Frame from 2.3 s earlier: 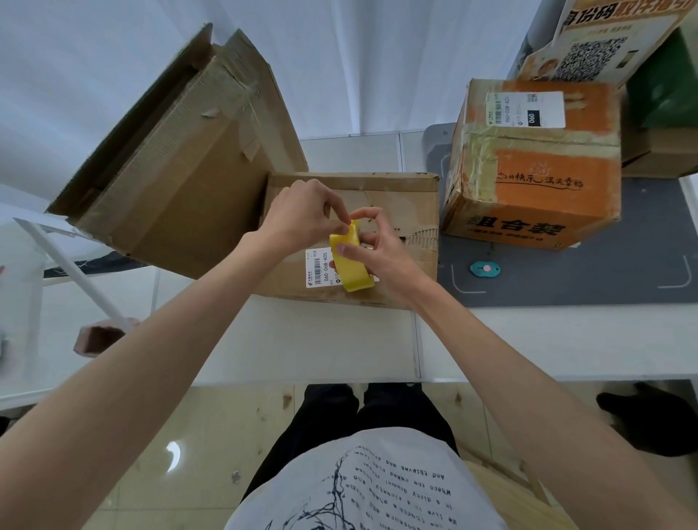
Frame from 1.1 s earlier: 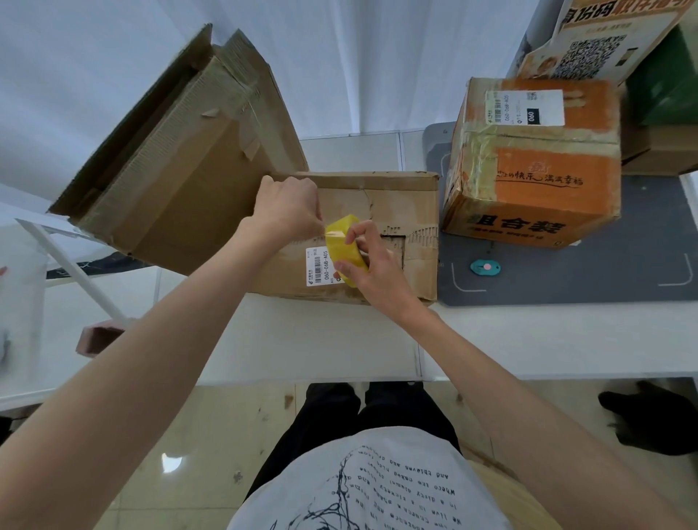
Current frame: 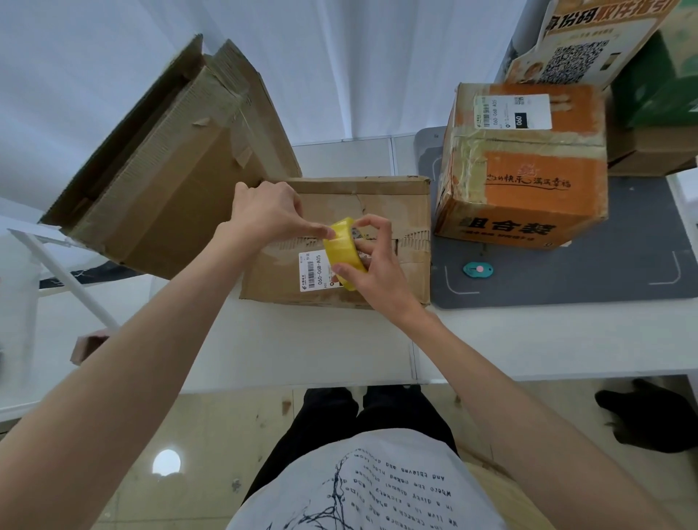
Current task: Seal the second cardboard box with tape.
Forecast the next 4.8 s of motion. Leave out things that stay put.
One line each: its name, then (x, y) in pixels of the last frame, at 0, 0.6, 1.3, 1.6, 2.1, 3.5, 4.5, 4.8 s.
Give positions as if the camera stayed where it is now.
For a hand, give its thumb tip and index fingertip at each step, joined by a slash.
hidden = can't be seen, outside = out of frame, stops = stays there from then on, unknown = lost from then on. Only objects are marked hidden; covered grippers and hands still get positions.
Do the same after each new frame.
yellow tape roll: (342, 254) (535, 282) (524, 277) stops
strip of clear tape: hidden (351, 200) (388, 176) (387, 175) (407, 210) (429, 260) (421, 266) (408, 270)
left hand: (343, 223)/(298, 226) (391, 184)/(372, 186) (393, 150)/(410, 153) (383, 144)/(400, 141) (379, 188)/(387, 170) (396, 237)/(393, 232) (402, 239)/(401, 233) (400, 239)/(399, 233)
right hand: (335, 264)/(360, 229) (522, 275)/(539, 265) (403, 216)/(387, 186) (400, 200)/(398, 198) (424, 245)/(426, 239) (425, 256)/(426, 248) (418, 280)/(418, 272) (407, 275)/(407, 266)

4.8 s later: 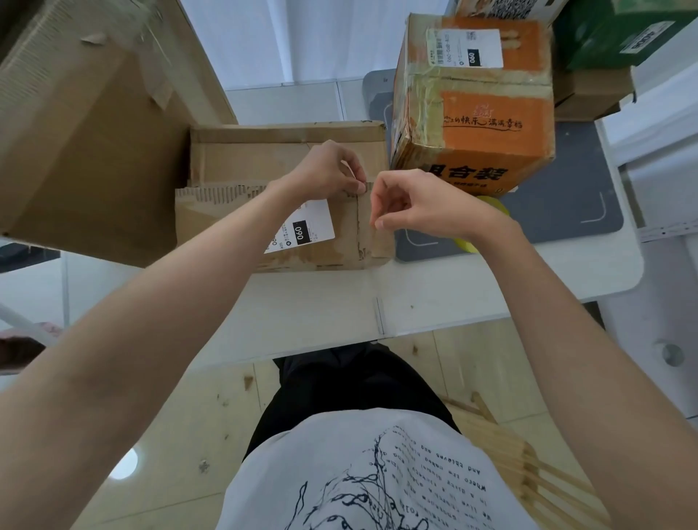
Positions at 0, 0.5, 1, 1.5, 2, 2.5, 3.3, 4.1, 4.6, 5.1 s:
strip of clear tape: (373, 221) (366, 227) (364, 226) (363, 226) (361, 225) (361, 228) stops
left hand: (360, 189)/(359, 182) (353, 190)/(356, 183) (349, 192)/(359, 183) (350, 190)/(363, 186) (341, 190)/(358, 188) (354, 220)/(357, 186) stops
right hand: (375, 223)/(374, 214) (358, 210)/(356, 199) (355, 204)/(352, 194) (356, 201)/(353, 191) (356, 201)/(352, 189) (358, 199)/(351, 189) (359, 198)/(352, 192) (362, 203)/(354, 200) (356, 195)/(354, 201) (356, 192)/(352, 192)

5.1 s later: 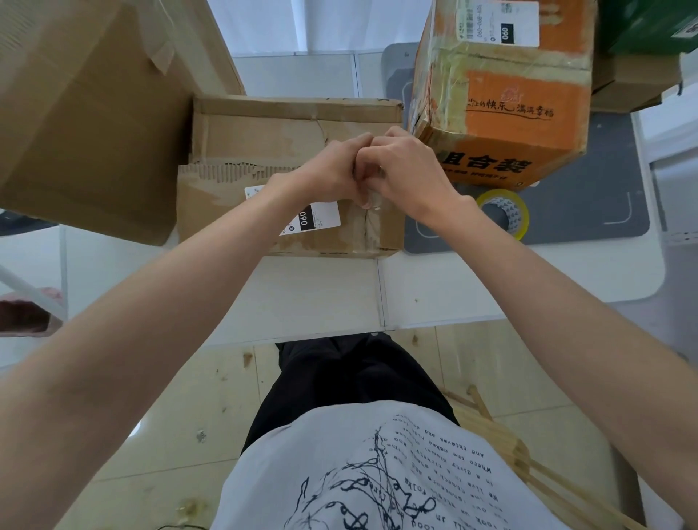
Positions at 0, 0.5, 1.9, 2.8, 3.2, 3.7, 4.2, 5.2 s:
yellow tape roll: (499, 216) (499, 216) (499, 216) (499, 216) (499, 216) (499, 216) (499, 216) (481, 214)
left hand: (366, 208)/(371, 165) (362, 196)/(364, 174) (367, 179)/(372, 168) (367, 178)/(374, 170) (369, 177)/(377, 167) (377, 186)/(371, 175) (380, 176)/(380, 167) (376, 182)/(374, 160)
right hand: (366, 178)/(361, 178) (369, 178)/(368, 156) (365, 208)/(371, 189) (354, 242)/(387, 196) (349, 240)/(390, 193) (368, 194)/(375, 180) (453, 169)/(444, 182) (488, 217)/(487, 203)

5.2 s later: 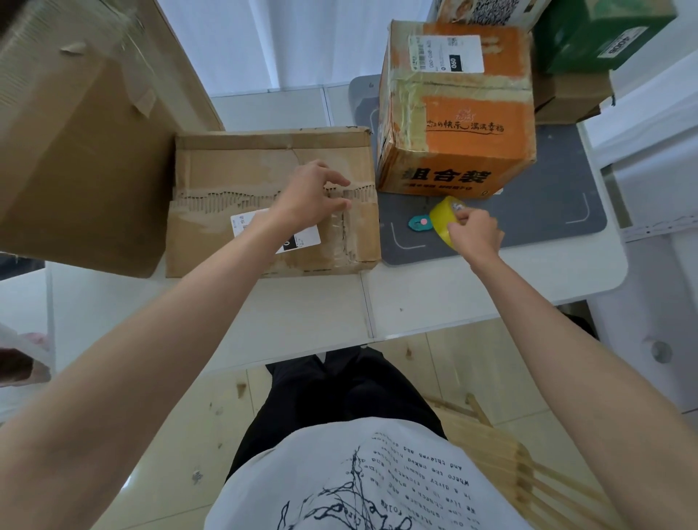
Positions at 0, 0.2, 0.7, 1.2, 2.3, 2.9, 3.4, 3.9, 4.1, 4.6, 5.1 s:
yellow tape roll: (448, 222) (430, 219) (373, 185) (353, 157) (367, 196) (360, 191) (361, 198) (374, 206) (368, 209) (354, 239) (374, 249)
left hand: (350, 200)/(347, 181) (359, 190)/(360, 178) (345, 143)/(345, 153) (315, 127)/(314, 114) (307, 163)/(325, 192) (317, 179)/(324, 188) (317, 195)/(323, 192) (301, 178)/(304, 186) (293, 179)/(300, 189) (279, 224)/(282, 232) (267, 208)/(266, 216)
right hand: (457, 225)/(455, 213) (443, 225)/(436, 211) (399, 207)/(386, 193) (384, 181)/(368, 164) (382, 192)/(379, 187) (377, 198)/(375, 189) (373, 205)/(373, 197) (372, 192)/(378, 192) (353, 186)/(364, 189) (324, 214)/(346, 218) (339, 225)/(364, 238)

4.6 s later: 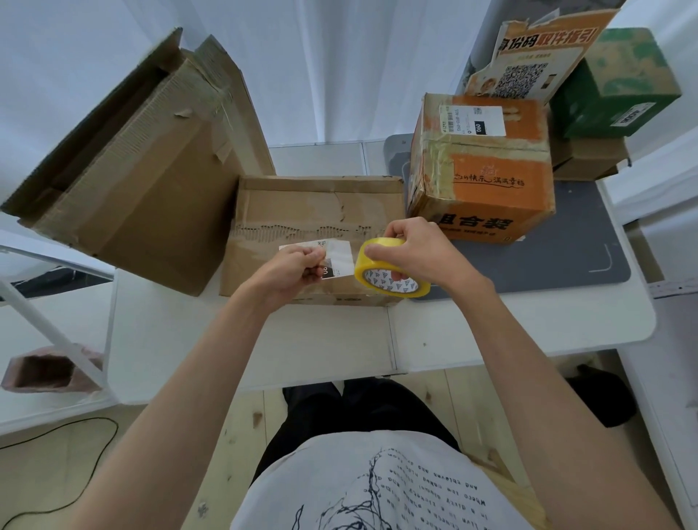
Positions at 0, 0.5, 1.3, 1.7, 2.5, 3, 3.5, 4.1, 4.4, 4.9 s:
yellow tape roll: (392, 268) (410, 278) (348, 220) (303, 214) (292, 221) (280, 225) (282, 222) (275, 217) (283, 216) (307, 222)
left hand: (322, 254)/(326, 261) (316, 239)/(314, 246) (245, 218)/(249, 223) (221, 226)/(221, 228) (219, 233)/(218, 234) (221, 237)/(221, 240) (235, 246)/(239, 244) (234, 227)/(236, 233) (234, 221)/(239, 233) (237, 221)/(235, 233)
right hand: (365, 246)/(383, 251) (376, 257)/(397, 270) (362, 222)/(357, 202) (324, 221)/(308, 198) (309, 227)/(296, 203) (296, 227)/(281, 204) (297, 225)/(281, 202) (293, 221)/(276, 197) (298, 225)/(299, 207) (327, 223)/(316, 205)

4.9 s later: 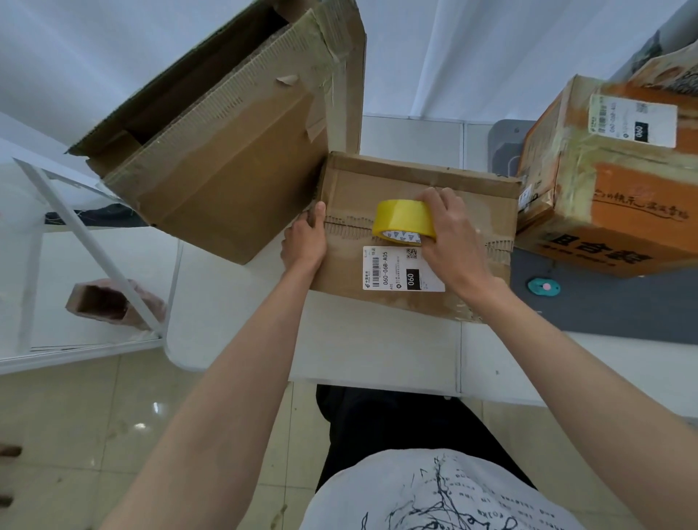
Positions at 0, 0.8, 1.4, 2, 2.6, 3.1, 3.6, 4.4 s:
yellow tape roll: (404, 222) (406, 216) (426, 218) (483, 230) (461, 261) (539, 298) (542, 305) (551, 324)
flat brown cardboard box with white label: (414, 236) (412, 239) (412, 239) (413, 241) (400, 258) stops
left hand: (318, 202)/(310, 212) (372, 253)/(349, 210) (382, 263)/(361, 214) (397, 265)/(384, 214) (402, 290)/(379, 226) (403, 305)/(380, 234) (402, 305)/(380, 237) (402, 301)/(395, 247)
right hand: (428, 227)/(420, 204) (420, 227)/(430, 205) (454, 223)/(454, 200) (504, 241)/(511, 227) (477, 271)/(489, 261) (569, 305)/(573, 280) (572, 322)/(570, 293) (570, 327)/(568, 307)

